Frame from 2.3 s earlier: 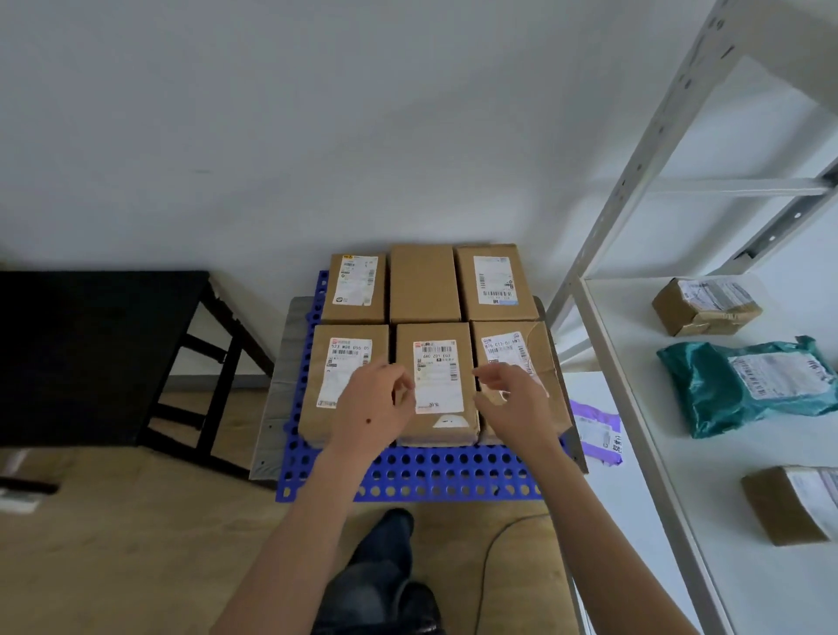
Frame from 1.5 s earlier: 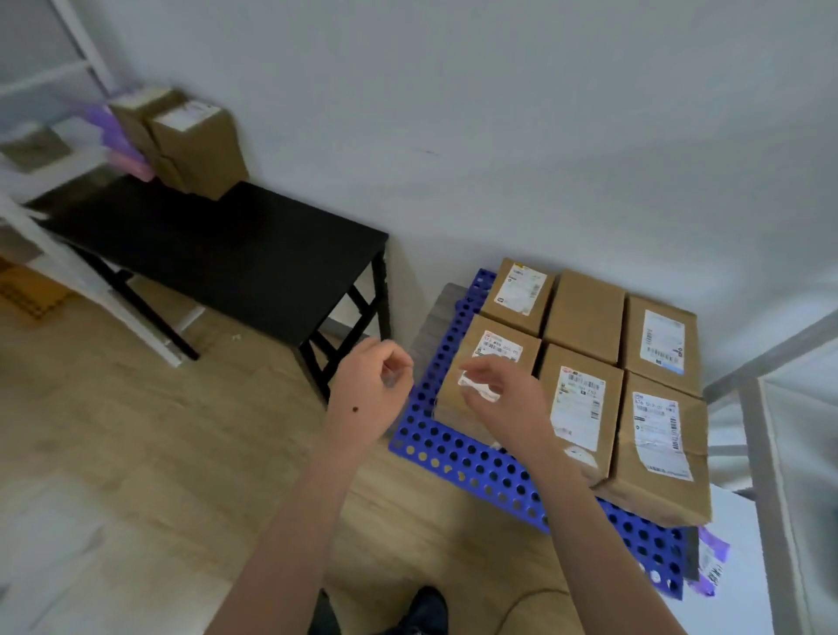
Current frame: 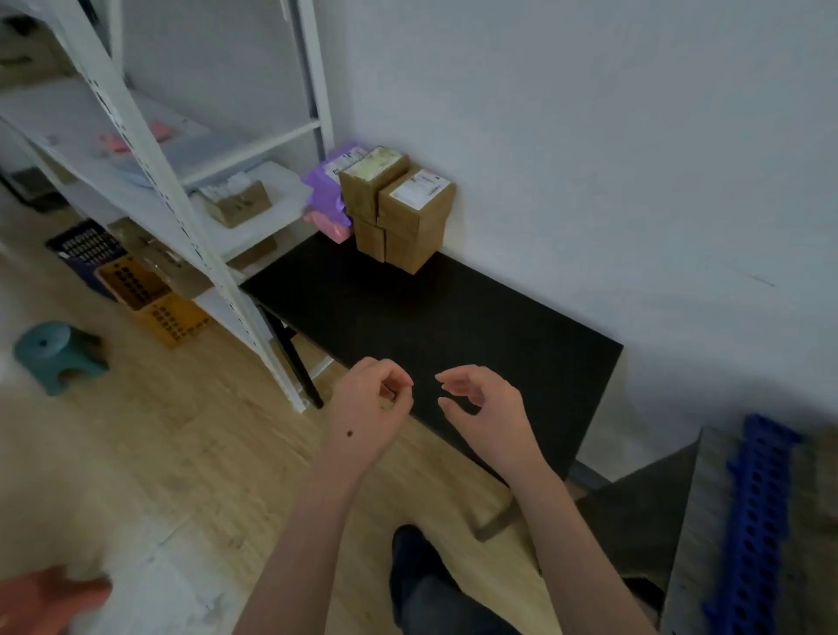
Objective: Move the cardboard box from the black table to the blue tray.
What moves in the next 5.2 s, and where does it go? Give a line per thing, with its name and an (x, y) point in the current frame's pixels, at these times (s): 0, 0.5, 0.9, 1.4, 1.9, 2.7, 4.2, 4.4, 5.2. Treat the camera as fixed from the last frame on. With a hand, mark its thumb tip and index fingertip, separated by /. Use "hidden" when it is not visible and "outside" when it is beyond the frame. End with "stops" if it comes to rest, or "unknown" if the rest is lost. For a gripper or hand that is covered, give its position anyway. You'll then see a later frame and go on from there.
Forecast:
cardboard box with red-marked white label: (416, 204) (416, 204) (416, 204) (416, 204) (420, 205) (436, 190) (503, 227) (525, 238) (743, 515)
left hand: (409, 389)/(415, 386) (387, 271)/(390, 263) (385, 228)/(388, 221) (374, 212)/(379, 188) (390, 214)/(392, 192) (398, 168)/(398, 173) (441, 199)/(463, 210) (459, 216)/(482, 218) (658, 486)/(667, 460)
right hand: (438, 402)/(434, 379) (410, 286)/(406, 265) (398, 243)/(399, 219) (395, 213)/(436, 206) (414, 205)/(427, 213) (442, 201)/(446, 194) (470, 241)/(494, 251) (490, 250)/(523, 261) (743, 604)/(775, 589)

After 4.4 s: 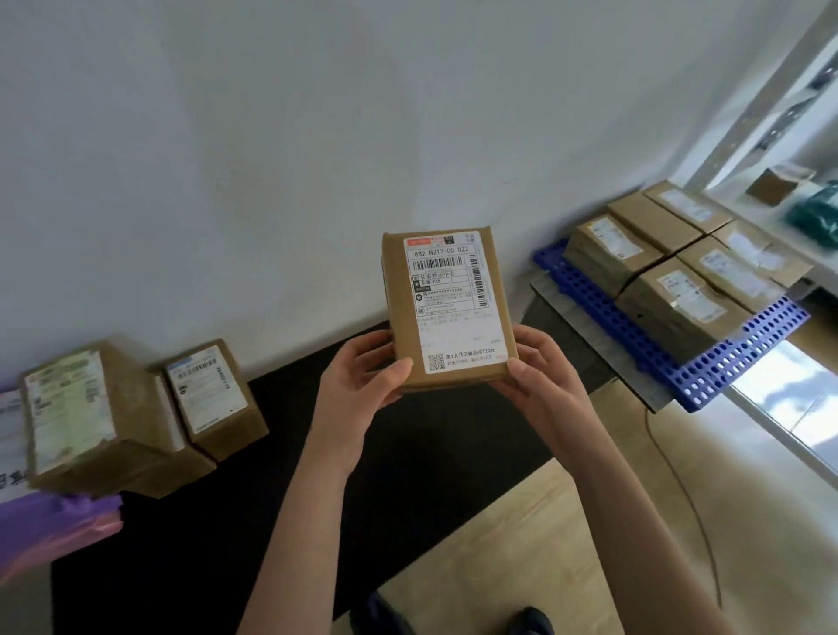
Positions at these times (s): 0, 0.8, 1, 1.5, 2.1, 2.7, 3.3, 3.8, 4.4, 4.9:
cardboard box with red-marked white label: (448, 308) (774, 337) (793, 319) (795, 251) (748, 203) (688, 187) (658, 206) (663, 203) (670, 201) (680, 200)
left hand: (416, 363)/(395, 332) (775, 380)/(716, 354) (811, 360)/(736, 335) (796, 272)/(749, 268) (753, 219)/(708, 220) (689, 205)/(670, 204) (661, 223)/(639, 223) (665, 222)/(647, 215) (663, 224)/(641, 220) (694, 213)/(696, 208)
right hand: (504, 362)/(497, 332) outside/(799, 356) outside/(814, 339) (832, 285)/(815, 271) (780, 226)/(768, 217) (711, 192)/(702, 194) (683, 210)/(667, 216) (683, 204)/(669, 202) (691, 201)/(677, 194) (708, 194)/(702, 188)

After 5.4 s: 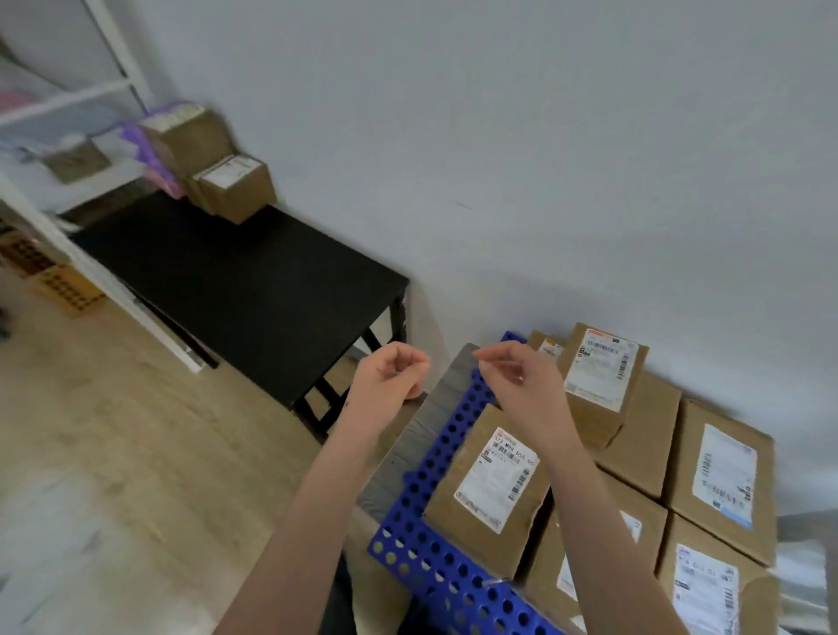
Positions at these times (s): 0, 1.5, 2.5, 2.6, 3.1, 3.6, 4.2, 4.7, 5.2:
cardboard box with yellow-taped label: (186, 136) (186, 136) (186, 136) (186, 136) (186, 136) (198, 138) (196, 124) (194, 117) (209, 143)
left hand: (424, 367)/(428, 365) (100, 249)/(100, 244) (155, 174)/(148, 162) (152, 161)/(140, 143) (166, 144)/(149, 114) (164, 128)/(168, 124) (148, 110)/(154, 107) (132, 104)/(167, 104) (144, 120)/(189, 123)
right hand: (482, 363)/(474, 354) (127, 255)/(109, 241) (170, 175)/(164, 163) (164, 167)/(158, 156) (161, 141)/(178, 136) (175, 131)/(178, 131) (164, 119)/(180, 118) (132, 102)/(185, 109) (145, 132)/(208, 145)

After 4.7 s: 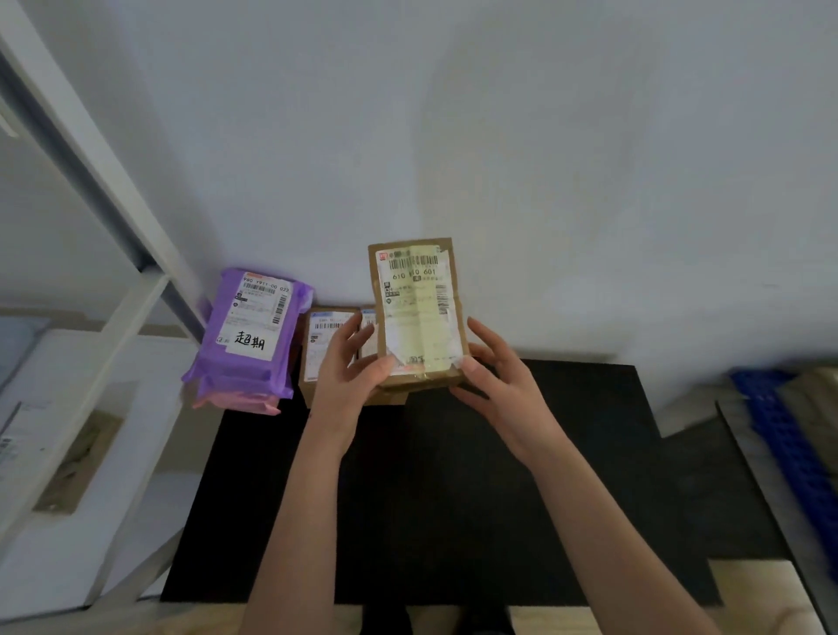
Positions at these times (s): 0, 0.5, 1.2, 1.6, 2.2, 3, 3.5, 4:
cardboard box with yellow-taped label: (419, 313) (521, 352) outside outside outside outside outside outside
left hand: (398, 358)/(367, 314) (502, 388)/(486, 339) (822, 538)/(809, 457) outside outside outside outside outside
right hand: (455, 365)/(463, 319) (547, 413)/(556, 363) outside outside outside outside outside outside

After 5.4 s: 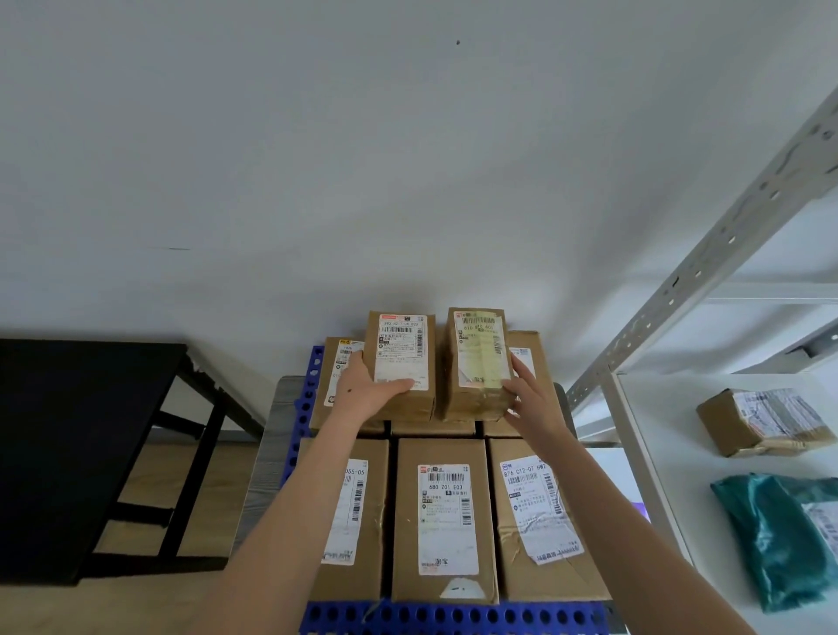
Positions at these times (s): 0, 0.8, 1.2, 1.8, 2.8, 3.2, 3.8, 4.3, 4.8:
left hand: (410, 384)/(373, 352) (396, 373)/(358, 342) (378, 368)/(375, 360) (329, 465)/(324, 464) outside outside outside outside outside
right hand: (500, 382)/(499, 354) (492, 365)/(507, 347) (477, 365)/(479, 337) (394, 435)/(383, 422) outside outside outside outside outside

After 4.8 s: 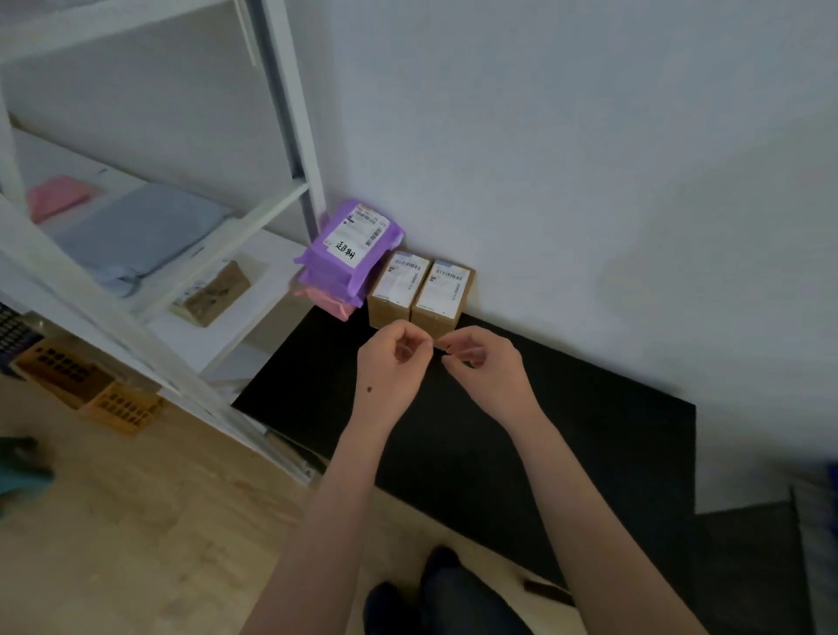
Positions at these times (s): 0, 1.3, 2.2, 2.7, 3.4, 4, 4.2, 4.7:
cardboard box with blue-marked white label: (443, 297) (442, 299) (463, 338) (460, 338) (472, 284) (480, 211) (487, 205) (529, 238)
left hand: (430, 344)/(435, 341) (433, 305)/(431, 286) (442, 320)/(439, 313) (439, 326)/(421, 344) (442, 296)/(439, 296) (431, 226)/(438, 212) (427, 215)/(441, 204) (459, 245)/(480, 231)
right hand: (442, 358)/(437, 339) (433, 313)/(455, 295) (470, 337)/(480, 344) (466, 337)/(468, 352) (472, 302)/(482, 299) (471, 242)/(497, 217) (470, 237)/(503, 213) (499, 268)/(544, 252)

